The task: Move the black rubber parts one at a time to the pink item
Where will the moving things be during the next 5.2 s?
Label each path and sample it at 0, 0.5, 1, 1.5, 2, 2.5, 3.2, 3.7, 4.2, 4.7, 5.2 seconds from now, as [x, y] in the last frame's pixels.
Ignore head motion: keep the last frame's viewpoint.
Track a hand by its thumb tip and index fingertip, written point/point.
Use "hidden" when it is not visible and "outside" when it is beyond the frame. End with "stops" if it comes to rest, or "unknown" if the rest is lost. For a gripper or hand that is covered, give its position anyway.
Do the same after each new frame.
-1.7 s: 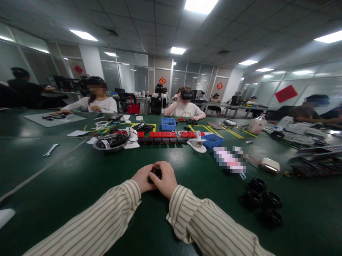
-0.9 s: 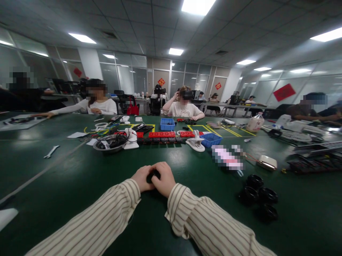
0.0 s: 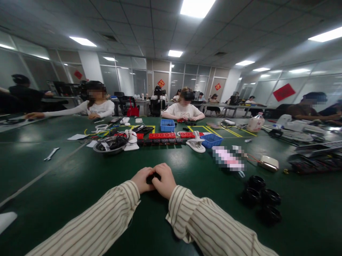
black rubber ring: [152, 180] [153, 179] [150, 180] [154, 177] [150, 181] [153, 178] [146, 169] [99, 161] [98, 161] [98, 161] hidden
black rubber ring: [154, 176] [156, 173] [153, 177] [157, 173] [153, 178] [157, 172] [163, 169] [163, 168] [162, 170] [140, 162] [107, 155]
left hand: [155, 186]/[158, 176] [157, 185]/[156, 173] [154, 187]/[157, 176] [156, 186]/[154, 176] [154, 189]/[157, 176] [156, 184]/[155, 177] [150, 173]/[147, 166] [107, 160]/[95, 162] [158, 172]/[157, 158] [148, 161]/[147, 157] [113, 158]/[105, 151]
right hand: [154, 176]/[151, 175] [153, 170]/[157, 171] [156, 173]/[151, 175] [150, 175]/[154, 173] [152, 180]/[147, 177] [151, 172]/[156, 169] [164, 171]/[162, 169] [163, 172]/[162, 170] [167, 160]/[168, 158] [168, 160]/[167, 158] [165, 161]/[163, 162]

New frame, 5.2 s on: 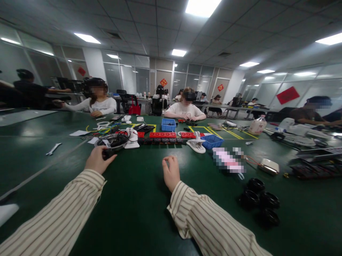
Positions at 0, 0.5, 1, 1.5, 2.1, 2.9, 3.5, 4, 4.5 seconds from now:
black rubber ring: [108, 153] [94, 152] [94, 155] [85, 163] [86, 167] stops
round black rubber part: [255, 186] [255, 186] [255, 186] [255, 186] [255, 186] [255, 186] [250, 190] [192, 180] [153, 174]
left hand: [114, 155]/[106, 148] [103, 151]/[91, 148] [104, 154]/[96, 153] [95, 162]/[88, 160] [118, 169]/[110, 154] [179, 183]/[172, 168] [178, 183]/[172, 168] [178, 181]/[176, 165] [156, 179]/[156, 174]
right hand: [165, 161]/[162, 161] [165, 161]/[162, 163] [164, 161]/[161, 164] [163, 162]/[160, 165] [163, 162]/[161, 164] [257, 179]/[258, 174] [242, 182]/[247, 185] [186, 174]/[191, 173] [150, 172]/[156, 169]

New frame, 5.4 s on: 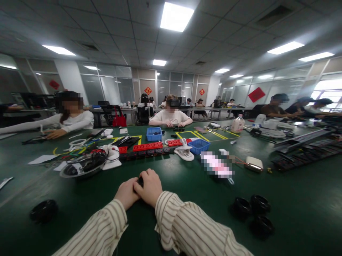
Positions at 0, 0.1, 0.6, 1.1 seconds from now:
round black rubber part: [141, 183] [140, 184] [140, 197] [140, 195]
left hand: [141, 191]/[142, 185] [140, 193]/[141, 186] [142, 204]/[143, 197] [143, 206]/[143, 197]
right hand: [135, 183]/[140, 179] [135, 185]/[140, 181] [136, 194]/[140, 191] [136, 196]/[138, 193]

